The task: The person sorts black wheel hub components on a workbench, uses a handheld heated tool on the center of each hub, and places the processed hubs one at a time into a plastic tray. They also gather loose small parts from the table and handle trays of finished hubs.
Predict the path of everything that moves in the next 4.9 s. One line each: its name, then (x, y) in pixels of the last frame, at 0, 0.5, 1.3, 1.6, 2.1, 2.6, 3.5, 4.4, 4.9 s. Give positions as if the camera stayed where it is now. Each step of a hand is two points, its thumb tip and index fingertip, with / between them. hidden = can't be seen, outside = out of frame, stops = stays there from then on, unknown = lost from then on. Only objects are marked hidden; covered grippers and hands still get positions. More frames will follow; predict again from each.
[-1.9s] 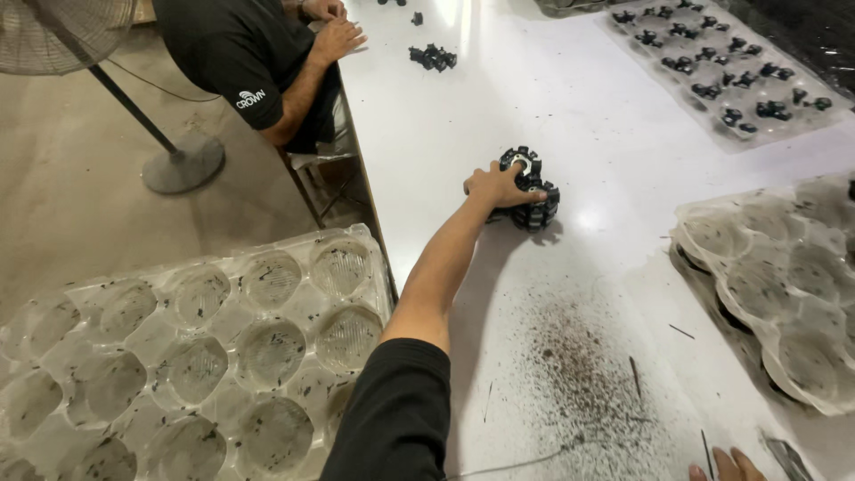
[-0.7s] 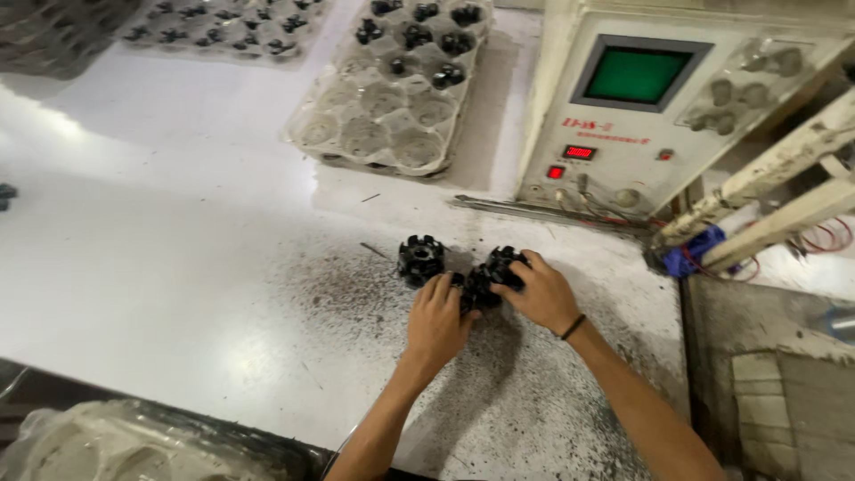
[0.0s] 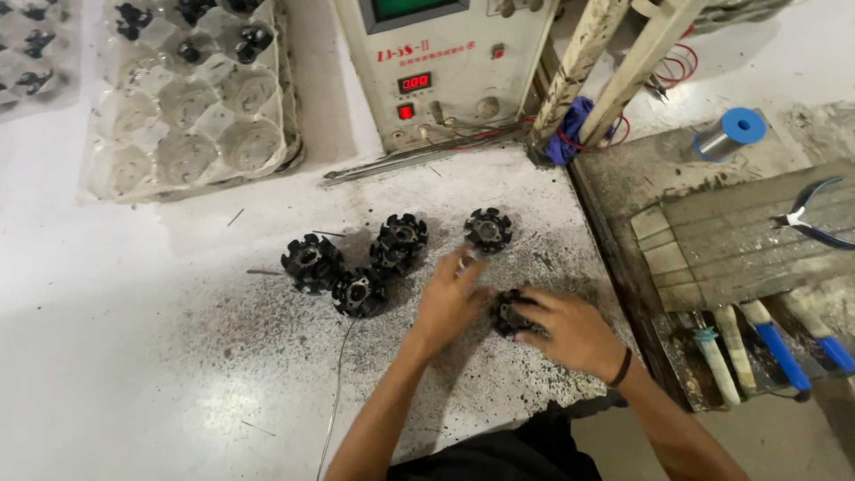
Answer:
black notched hub: (514, 313) (518, 273) stops
black notched hub: (402, 234) (405, 235) (535, 332) stops
black notched hub: (391, 255) (398, 256) (409, 257) (485, 326) (425, 263) (431, 257) (433, 225) stops
black notched hub: (358, 291) (358, 291) (358, 291) (358, 291) (365, 304) (457, 323) (449, 276) stops
black notched hub: hidden hidden hidden hidden hidden (354, 298) (354, 298) (469, 340) (468, 326)
left hand: (496, 296)/(488, 265) (428, 255)/(404, 233) (428, 284)/(409, 260) (448, 337)/(449, 318) (380, 327)/(363, 309) (434, 304)/(433, 279) (436, 248)/(428, 229) (445, 318)/(445, 287) (338, 267)/(309, 264)
right hand: (518, 325)/(519, 299) (513, 303)/(524, 285) (536, 362)/(546, 338) (510, 358)/(506, 334) (433, 287)/(438, 274) (464, 363)/(467, 336) (443, 313)/(454, 284) (469, 365)/(475, 339) (473, 358)/(481, 330)

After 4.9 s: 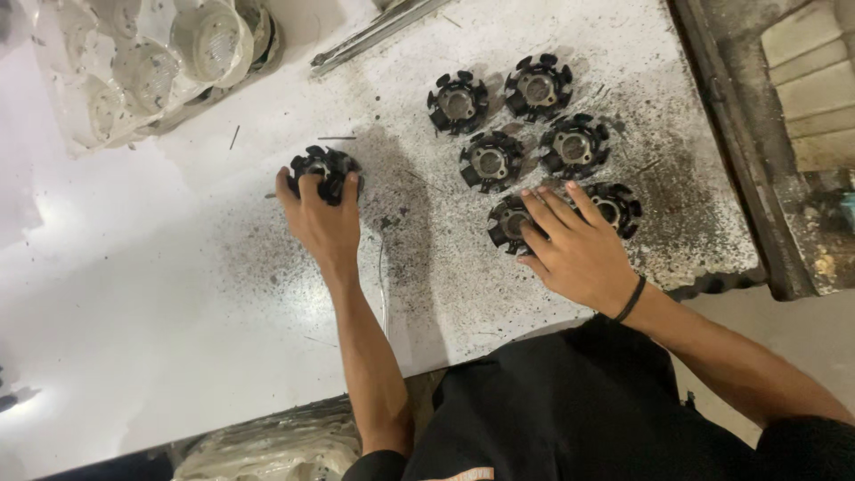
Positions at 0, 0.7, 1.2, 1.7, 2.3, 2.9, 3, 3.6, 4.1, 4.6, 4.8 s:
black notched hub: (321, 175) (542, 280) (524, 277) stops
black notched hub: hidden (325, 182) (327, 178) (434, 206) (440, 201) stops
black notched hub: hidden hidden hidden (333, 170) (469, 268) stops
left hand: (353, 179)/(321, 181) (512, 254)/(510, 220) (364, 187)/(335, 183) (358, 194)/(328, 181) (427, 283)/(420, 269) (413, 300)/(412, 296) (407, 299)/(407, 296) (422, 290)/(424, 300) (432, 301)/(440, 311) (462, 326)/(464, 322) (479, 341)/(479, 336)
right hand: (524, 260)/(531, 227) (542, 312)/(550, 285) (520, 278)/(526, 246) (445, 245)/(448, 213) (468, 301)/(459, 267) (475, 301)/(470, 270) (482, 298)/(481, 271) (503, 290)/(504, 265) (497, 294)/(499, 270) (502, 320)/(499, 306) (497, 331)/(494, 319)

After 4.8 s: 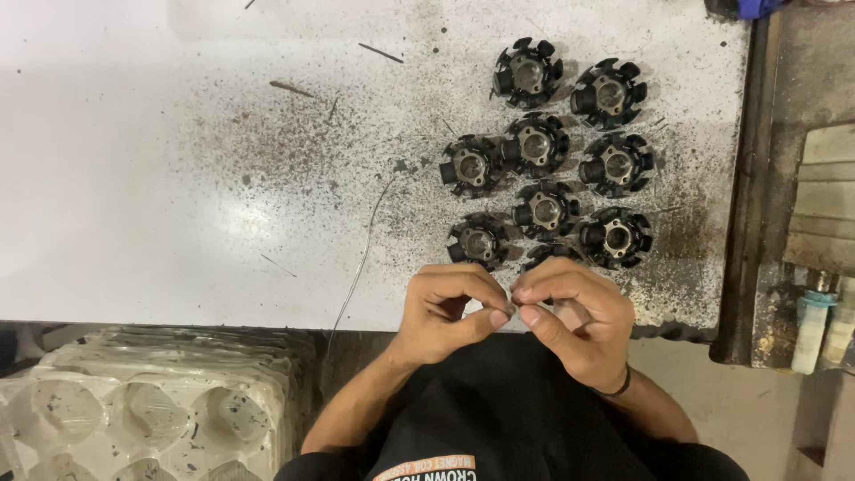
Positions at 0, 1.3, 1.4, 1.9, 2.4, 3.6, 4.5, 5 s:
thin solder wire: (365, 249) (365, 249) (365, 249) (365, 249) (365, 249) (384, 196) (540, 277) (648, 333)
soldering iron with cream taped handle: hidden hidden hidden hidden hidden hidden (843, 324) (736, 388)
left hand: (500, 314)/(501, 309) (513, 317)/(517, 309) (508, 317)/(515, 311) (502, 323)/(506, 314) (510, 311)/(514, 303) (388, 193)/(382, 183) unknown
right hand: (526, 309)/(527, 296) (534, 315)/(537, 305) (535, 313)/(534, 303) (520, 317)/(524, 307) (529, 302)/(526, 298) (642, 285)/(653, 277) (836, 335)/outside (727, 405)/(742, 403)

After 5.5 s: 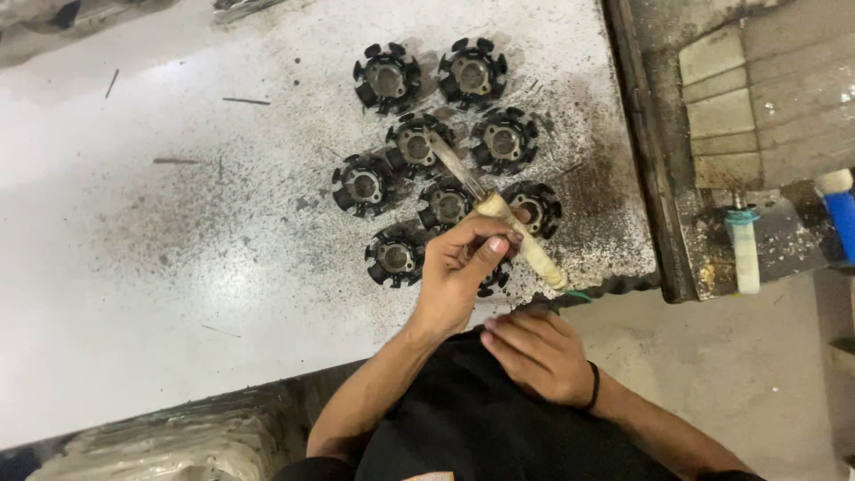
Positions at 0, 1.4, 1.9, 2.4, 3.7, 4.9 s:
thin solder wire: hidden (486, 213) (495, 213) hidden (264, 228) (337, 315)
soldering iron with cream taped handle: (514, 234) (623, 287) (609, 294) (629, 223) (610, 136) (566, 62)
left hand: (509, 251)/(520, 242) (491, 233)/(495, 218) (498, 240)/(504, 224) (456, 169)/(459, 150) (420, 70)/(428, 37) (379, 90)/(389, 79)
right hand: (494, 347)/(502, 315) (622, 285)/(618, 269) (594, 273)/(606, 272) (629, 225)/(628, 209) (604, 126)/(601, 113) (546, 55)/(544, 46)

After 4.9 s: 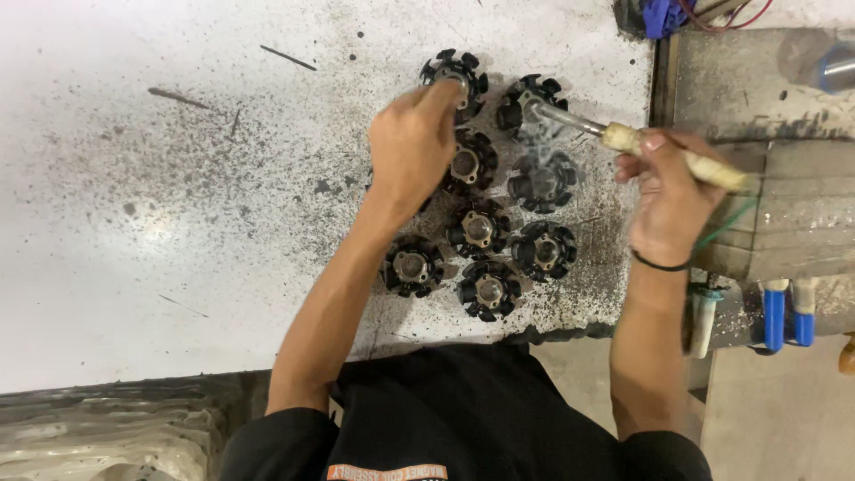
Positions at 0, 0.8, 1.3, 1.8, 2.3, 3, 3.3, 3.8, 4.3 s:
thin solder wire: (375, 331) (351, 318) (357, 319) hidden hidden hidden hidden hidden hidden
soldering iron with cream taped handle: (652, 148) (547, 137) (527, 114) (556, 239) (546, 240) (525, 239) (537, 241) (553, 319) (548, 320)
left hand: (449, 106)/(463, 99) (410, 116)/(419, 95) (431, 107)/(429, 98) (405, 191)/(420, 169) (418, 192)/(429, 178) (424, 202)/(436, 188) (433, 203)/(437, 192) (435, 276)/(445, 265) (441, 271)/(451, 262)
right hand: (637, 136)/(635, 127) (531, 131)/(532, 115) (502, 111)/(506, 96) (547, 234)/(550, 219) (536, 232)/(538, 217) (504, 231)/(510, 215) (523, 243)/(527, 225) (543, 316)/(548, 299) (528, 313)/(534, 294)

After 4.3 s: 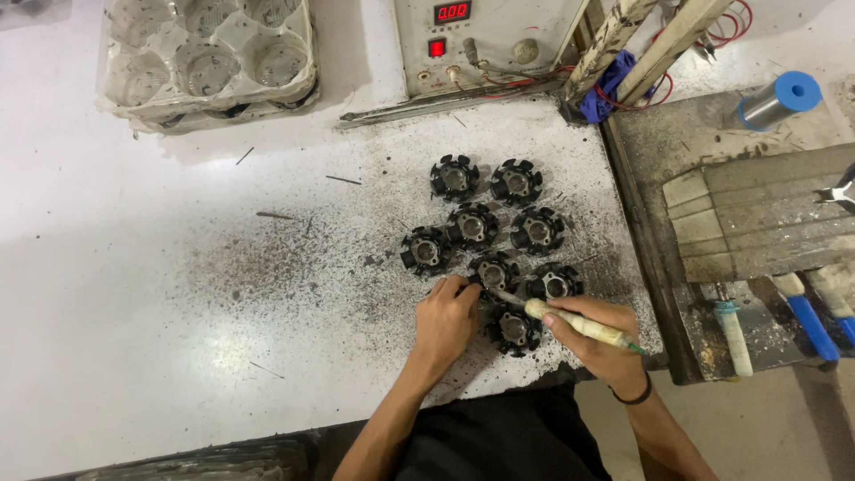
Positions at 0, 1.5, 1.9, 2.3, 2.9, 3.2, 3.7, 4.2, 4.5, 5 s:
soldering iron with cream taped handle: (568, 321) (568, 406) (595, 383) (528, 367) (494, 355) (499, 346) (500, 281) (480, 270) (459, 273) (522, 321)
left hand: (470, 299)/(477, 289) (486, 356)/(493, 346) (462, 346)/(460, 337) (404, 340)/(407, 329) (422, 340)/(423, 325) (422, 333)/(419, 317) (387, 268)/(389, 253) (399, 271)/(401, 257) (407, 266)/(406, 256) (404, 323)/(408, 302)
right hand: (548, 317)/(551, 301) (546, 399)/(551, 377) (573, 371)/(574, 358) (518, 367)/(517, 348) (474, 355)/(476, 335) (484, 349)/(483, 330) (491, 279)/(489, 266) (466, 267)/(466, 253) (445, 273)/(446, 256) (533, 323)/(516, 305)

